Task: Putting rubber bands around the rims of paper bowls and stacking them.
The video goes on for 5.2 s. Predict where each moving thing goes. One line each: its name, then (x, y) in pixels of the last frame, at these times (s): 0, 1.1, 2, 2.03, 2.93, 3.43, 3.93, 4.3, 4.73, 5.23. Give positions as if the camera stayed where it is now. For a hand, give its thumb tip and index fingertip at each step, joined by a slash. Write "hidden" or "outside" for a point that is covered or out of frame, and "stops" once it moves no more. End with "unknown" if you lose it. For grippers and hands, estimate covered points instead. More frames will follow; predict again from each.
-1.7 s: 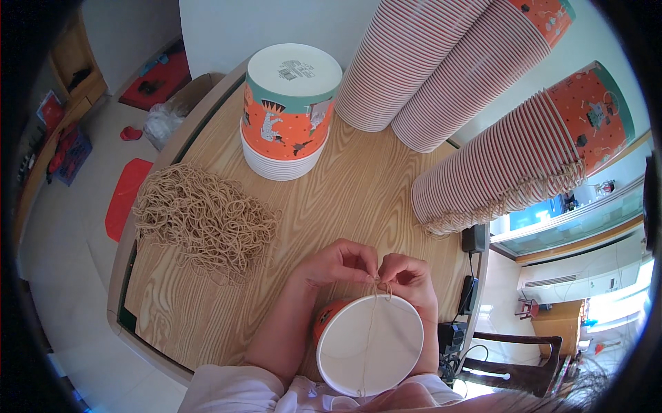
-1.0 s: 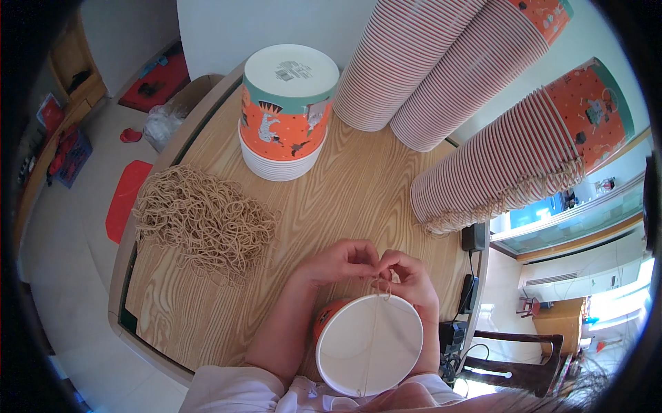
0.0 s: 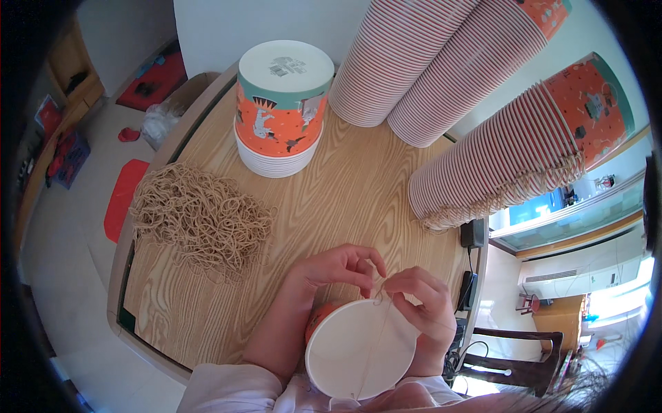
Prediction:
orange printed paper bowl: (361, 347) (365, 342) (367, 337) (367, 337) (369, 333) (372, 334) (373, 335) (371, 339) stops
piece of tan twine: (382, 328) (388, 318) (394, 310) (394, 310) (391, 308) (417, 300) (412, 297) (409, 298) (411, 305) (395, 329)
left hand: (369, 284)/(383, 274) (376, 284)/(383, 280) (379, 274)/(382, 275) (378, 274)/(382, 274) (379, 275)/(384, 271) (373, 280)/(373, 282) (371, 281)/(373, 282) (371, 289)/(371, 288) (362, 300)/(363, 296) (354, 267)/(359, 259)
right hand: (391, 297)/(389, 290) (392, 282)/(396, 275) (396, 276)/(398, 272) (396, 276)/(397, 272) (395, 273)/(398, 271) (415, 270)/(418, 267) (408, 270)/(410, 262) (402, 273)/(399, 269) (409, 272)/(406, 266) (411, 288)/(399, 286)

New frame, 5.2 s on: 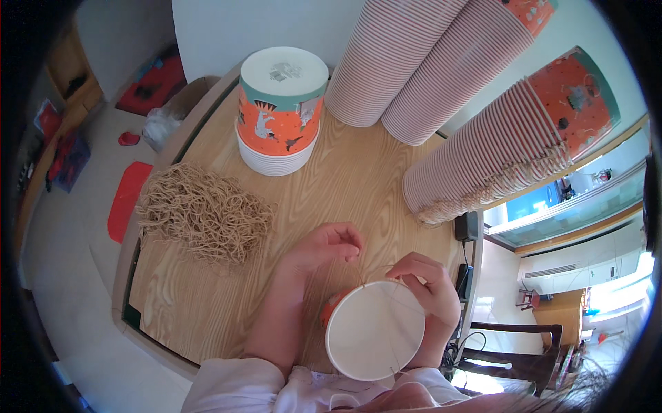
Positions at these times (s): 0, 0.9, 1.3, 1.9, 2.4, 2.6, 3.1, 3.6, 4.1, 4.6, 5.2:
orange printed paper bowl: (373, 329) (324, 309) (327, 317) (313, 284) (358, 233) (533, 131) (605, 70) (575, 96) (572, 100) (578, 110) (576, 105)
piece of tan twine: (393, 316) (352, 282) (358, 290) (360, 293) (364, 249) (544, 198) (607, 112) (566, 133) (551, 136) (554, 147) hidden
left hand: (354, 257)/(359, 250) (274, 276)/(270, 269) (280, 287)/(274, 278) (255, 265)/(257, 250) (291, 274)/(290, 242) (431, 199)/(417, 84) (594, 81)/(589, 35) (555, 114)/(561, 73) (549, 122)/(562, 85) (530, 141)/(556, 111) (244, 112)/(243, 94)
right hand: (408, 277)/(396, 275) (389, 272)/(388, 265) (360, 263)/(368, 256) (360, 276)/(354, 257) (407, 260)/(421, 211) (543, 214)/(577, 155) unknown

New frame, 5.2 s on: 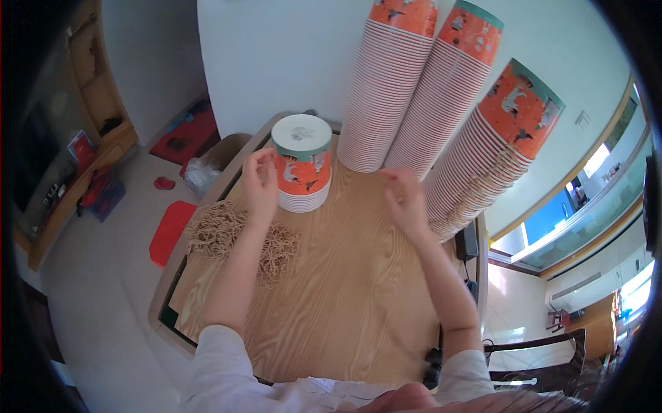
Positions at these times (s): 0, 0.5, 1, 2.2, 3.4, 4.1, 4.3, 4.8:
orange printed paper bowl: (302, 154) (308, 156) (307, 150) (351, 265) stops
piece of tan twine: hidden hidden hidden hidden (286, 253) (378, 284) (339, 269) (371, 273)
left hand: (273, 165)/(271, 152) (273, 168)/(273, 171) (274, 168)/(272, 170) (275, 221)/(273, 219) (283, 232)/(276, 226) (354, 291)/(354, 265) (281, 253)/(267, 228) (376, 278)/(375, 269)
right hand: (388, 188)/(385, 175) (337, 181)/(336, 184) (336, 177)/(337, 181) (405, 279)/(397, 279) (412, 281)/(411, 276) (417, 286)/(427, 281) (397, 285)/(400, 275) (386, 282)/(390, 269)

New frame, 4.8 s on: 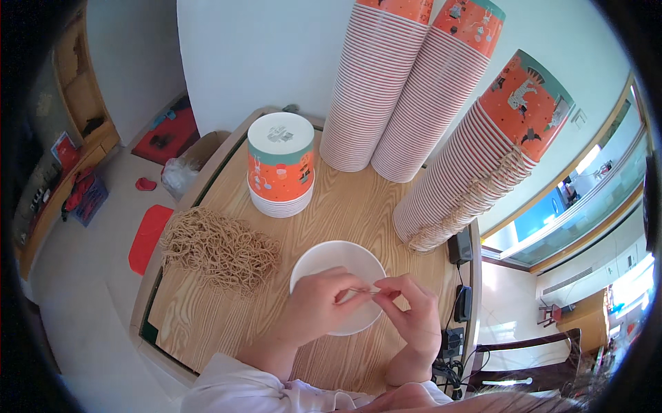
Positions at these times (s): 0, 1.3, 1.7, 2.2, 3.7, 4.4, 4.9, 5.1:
orange printed paper bowl: (337, 279) (337, 279) (337, 279) (337, 279) (327, 296) stops
piece of tan twine: (360, 291) (365, 289) (359, 289) (360, 290) (289, 307) stops
left hand: (365, 297)/(364, 286) (379, 305)/(380, 279) (373, 291)/(370, 283) (374, 291)/(373, 284) (362, 278)/(357, 275) (362, 277)/(358, 273) stops
right hand: (377, 299)/(381, 286) (381, 295)/(384, 285) (385, 291)/(390, 281) (386, 290)/(389, 284) (383, 292)/(380, 267) stops

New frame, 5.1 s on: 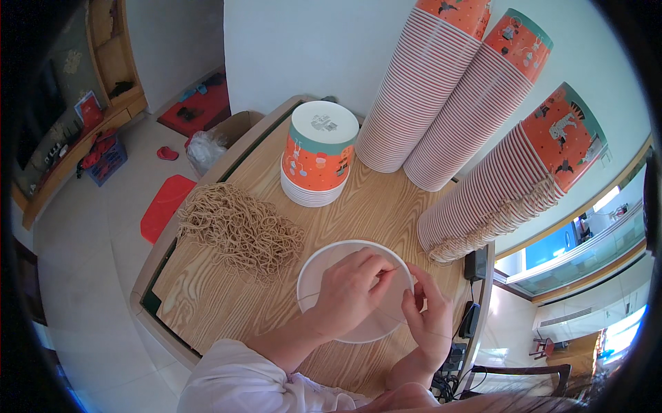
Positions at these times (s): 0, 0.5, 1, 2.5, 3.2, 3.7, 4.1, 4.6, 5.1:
orange printed paper bowl: (354, 291) (353, 292) (354, 292) (374, 292) (377, 288) (369, 309) (359, 352) (363, 341) (351, 340)
piece of tan twine: (309, 296) (309, 296) (309, 297) (399, 288) (399, 289) (394, 289) (377, 305) (378, 292) (367, 289)
left hand: (389, 275)/(387, 270) (387, 276)/(385, 271) (388, 275)/(387, 272) (392, 295)/(402, 282) (392, 291)/(400, 278) (387, 295)/(390, 282) (372, 315)/(367, 303) (367, 295)/(371, 290) (352, 293)/(363, 290)
right hand: (406, 294)/(409, 269) (406, 294)/(408, 269) (406, 295)/(408, 270) (405, 298)/(413, 284) (409, 296)/(415, 289) (401, 297)/(403, 285) (386, 305)/(386, 301) (387, 296)/(385, 287) (361, 264)/(360, 257)

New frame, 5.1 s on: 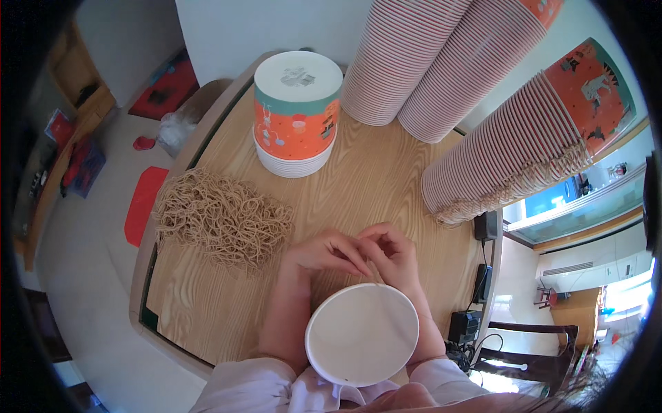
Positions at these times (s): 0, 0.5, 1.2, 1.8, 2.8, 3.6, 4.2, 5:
orange printed paper bowl: (362, 333) (362, 335) (368, 329) (369, 326) (362, 347) (368, 345) (367, 355) (354, 358)
piece of tan twine: (372, 272) (376, 268) (374, 261) (382, 264) (383, 288) (374, 295) (382, 316) (324, 282)
left hand: (355, 276)/(368, 272) (363, 273)/(367, 272) (365, 256)/(376, 246) (338, 250)/(358, 238) (369, 285)/(387, 267) (359, 298)/(369, 290) (370, 326)/(380, 316) (338, 344)/(333, 331)
right hand: (362, 242)/(361, 235) (378, 230)/(386, 221) (390, 257)/(385, 249) (404, 258)/(398, 250) (393, 303)/(393, 290) (402, 305)/(399, 295) (393, 327)/(388, 316) (378, 313)/(378, 303)

